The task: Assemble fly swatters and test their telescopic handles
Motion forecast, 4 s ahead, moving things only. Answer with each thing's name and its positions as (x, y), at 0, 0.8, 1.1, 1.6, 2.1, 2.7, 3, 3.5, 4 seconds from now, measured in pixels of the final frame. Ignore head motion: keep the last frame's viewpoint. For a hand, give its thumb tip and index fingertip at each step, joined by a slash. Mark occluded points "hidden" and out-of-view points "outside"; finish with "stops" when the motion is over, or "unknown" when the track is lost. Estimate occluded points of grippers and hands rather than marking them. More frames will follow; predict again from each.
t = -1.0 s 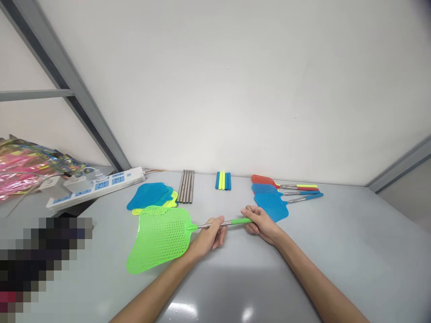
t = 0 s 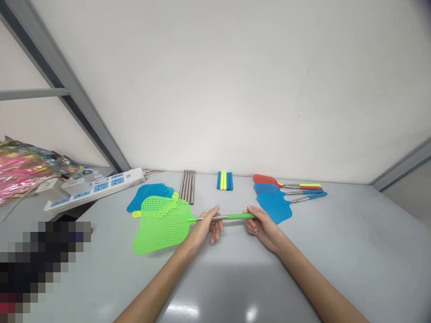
green telescopic fly swatter: (193, 219) (192, 223) (205, 228) (218, 215) (224, 215) (223, 225) (223, 222) (224, 220) (225, 213)
left hand: (219, 207)/(223, 231) (207, 205)/(221, 215) (223, 212)/(234, 216) (227, 214)/(233, 211) (220, 214)/(224, 227) (232, 220)/(231, 239) (228, 217)/(228, 236) (230, 217)/(230, 233) (229, 213)/(230, 226)
right hand: (250, 207)/(247, 216) (252, 208)/(247, 217) (243, 217)/(238, 227) (247, 213)/(235, 215) (244, 215)/(235, 213) (236, 225)/(240, 232) (237, 220)/(239, 231) (236, 220)/(235, 224) (235, 213)/(234, 219)

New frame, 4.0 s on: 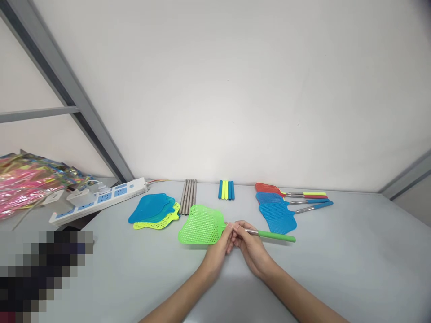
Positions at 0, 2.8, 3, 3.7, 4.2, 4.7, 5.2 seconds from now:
green telescopic fly swatter: (226, 226) hidden (234, 221) (236, 216) (224, 228) (221, 235) (220, 236)
left hand: (230, 225)/(232, 239) (247, 267)/(256, 246) (256, 253)/(255, 264) (237, 235)/(241, 229) (228, 229)/(224, 215) (224, 228)/(231, 224) (228, 231)/(227, 249)

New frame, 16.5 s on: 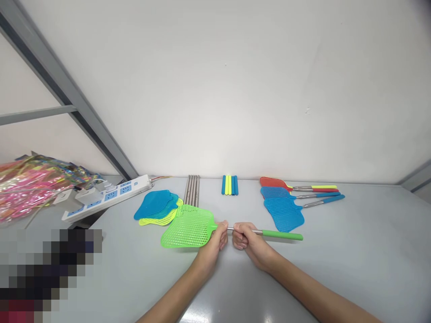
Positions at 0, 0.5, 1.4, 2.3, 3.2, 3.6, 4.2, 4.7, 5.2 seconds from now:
green telescopic fly swatter: (218, 228) (214, 221) (211, 218) (216, 222) (219, 216) (218, 216) (212, 225) (210, 228) (211, 229)
left hand: (226, 223)/(218, 239) (216, 214)/(206, 231) (212, 212)/(207, 231) (238, 214)/(237, 234) (237, 212)/(227, 225) (234, 211)/(223, 223) (238, 214)/(232, 235) (243, 220)/(243, 242) (242, 223)/(242, 244)
right hand: (235, 228)/(242, 239) (242, 221)/(250, 231) (241, 219)/(248, 232) (243, 219)/(247, 235) (246, 216)/(253, 226) (250, 214)/(257, 225) (244, 221)/(251, 237) (245, 222)/(252, 238) (243, 226)/(249, 242)

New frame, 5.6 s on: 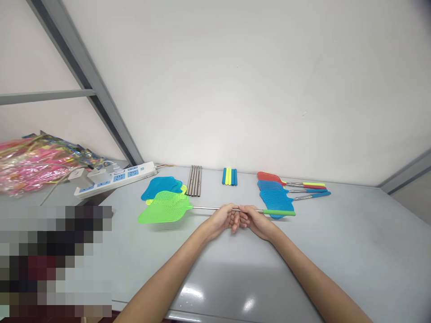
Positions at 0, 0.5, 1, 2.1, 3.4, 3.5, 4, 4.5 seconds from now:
green telescopic fly swatter: (212, 208) (212, 207) (214, 205) (213, 200) (199, 211) stops
left hand: (238, 206)/(238, 222) (239, 204)/(231, 215) (237, 204)/(227, 212) (223, 199)/(211, 205) (242, 204)/(239, 225) (242, 204)/(241, 226) (240, 205)/(244, 223) (240, 204)/(245, 222)
right hand: (241, 207)/(248, 219) (242, 204)/(251, 216) (243, 205)/(252, 215) (255, 200)/(264, 210) (246, 206)/(249, 223) stops

